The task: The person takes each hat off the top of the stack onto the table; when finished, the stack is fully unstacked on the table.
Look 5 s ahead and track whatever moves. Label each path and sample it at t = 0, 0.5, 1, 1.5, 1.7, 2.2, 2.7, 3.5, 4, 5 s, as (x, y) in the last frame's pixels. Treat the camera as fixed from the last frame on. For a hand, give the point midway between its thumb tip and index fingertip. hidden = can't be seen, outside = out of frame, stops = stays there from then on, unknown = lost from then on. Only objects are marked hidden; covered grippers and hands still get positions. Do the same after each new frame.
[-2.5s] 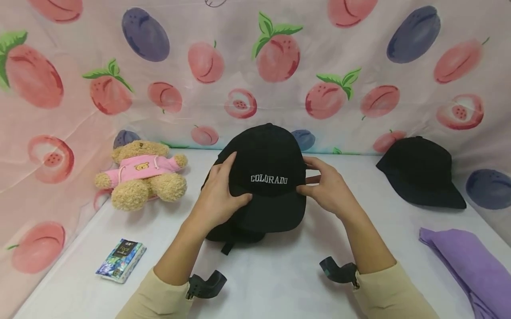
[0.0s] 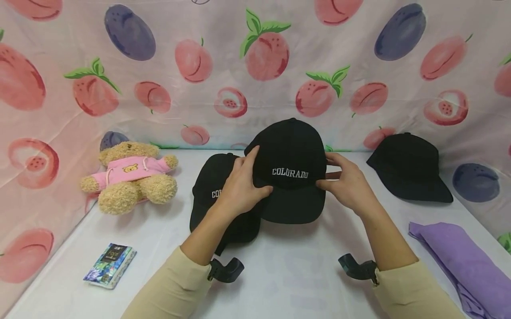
black COLORADO baseball cap: (288, 168) (293, 168) (298, 169) (302, 169) (303, 169) (308, 171) (312, 173) (315, 176) (317, 178) (323, 175)
left hand: (267, 165) (272, 165) (276, 165) (281, 165) (283, 165) (288, 167) (291, 170) (295, 174) (296, 177) (303, 175)
right hand: (319, 166) (323, 166) (326, 166) (329, 166) (331, 165) (336, 168) (339, 170) (343, 174) stops

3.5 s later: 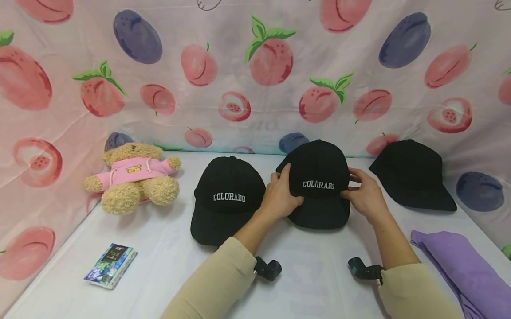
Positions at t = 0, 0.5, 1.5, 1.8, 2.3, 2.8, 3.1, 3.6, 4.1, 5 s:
black COLORADO baseball cap: (317, 182) (319, 183) (325, 181) (325, 180) (325, 180) (324, 180) (325, 180) (328, 176) (332, 175) (341, 173)
left hand: (297, 179) (298, 181) (304, 180) (305, 178) (305, 179) (304, 180) (305, 182) (306, 185) (306, 191) (305, 197)
right hand: (346, 180) (346, 181) (350, 180) (349, 181) (342, 182) (337, 182) (338, 182) (342, 179) (347, 177) (356, 175)

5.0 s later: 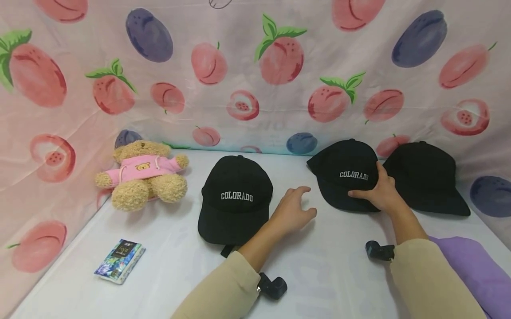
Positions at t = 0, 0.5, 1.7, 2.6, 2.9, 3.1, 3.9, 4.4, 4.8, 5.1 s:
black COLORADO baseball cap: (350, 174) (354, 172) (361, 170) stops
left hand: (313, 198) (313, 202) (298, 192) (252, 172) (240, 165) (231, 163) (222, 176) (223, 184) stops
right hand: (366, 176) (370, 175) (379, 173) (381, 174) (383, 175) (383, 175) (382, 175) (378, 176) (372, 176) (365, 174)

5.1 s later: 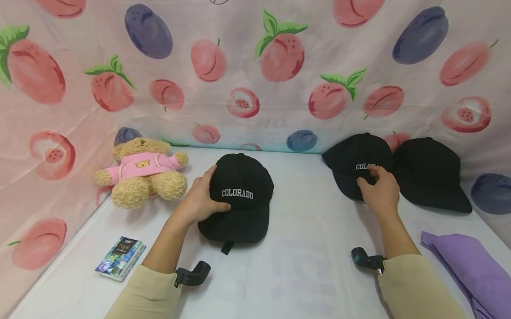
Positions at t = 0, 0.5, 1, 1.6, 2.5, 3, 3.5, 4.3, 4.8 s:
right hand: (365, 172) (355, 173) (349, 173) (331, 172) (318, 172) (309, 172) (300, 173) (282, 179) (271, 186)

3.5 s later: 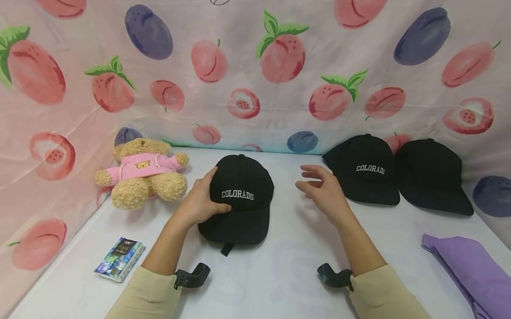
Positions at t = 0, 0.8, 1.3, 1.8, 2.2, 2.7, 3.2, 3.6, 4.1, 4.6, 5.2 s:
black COLORADO baseball cap: (237, 198) (237, 198) (237, 198) (237, 198) (237, 197) (239, 196) (242, 191) (244, 188) (246, 186) (250, 184) (255, 180)
right hand: (300, 175) (282, 180) (271, 187) (266, 192) (265, 192) (266, 191) (269, 185) (271, 183) (273, 181) (276, 178) (281, 174)

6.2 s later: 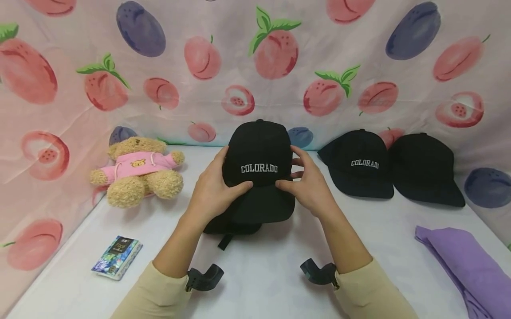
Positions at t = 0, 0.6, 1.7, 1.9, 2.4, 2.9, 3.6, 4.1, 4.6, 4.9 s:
black COLORADO baseball cap: (259, 171) (264, 171) (285, 162) (289, 161) (295, 159) (300, 159) (306, 163) stops
left hand: (240, 164) (245, 162) (267, 154) (271, 153) (278, 152) (283, 152) (288, 156) stops
right hand: (285, 163) (290, 162) (311, 155) (314, 155) (321, 153) (325, 153) (328, 155) (325, 156) stops

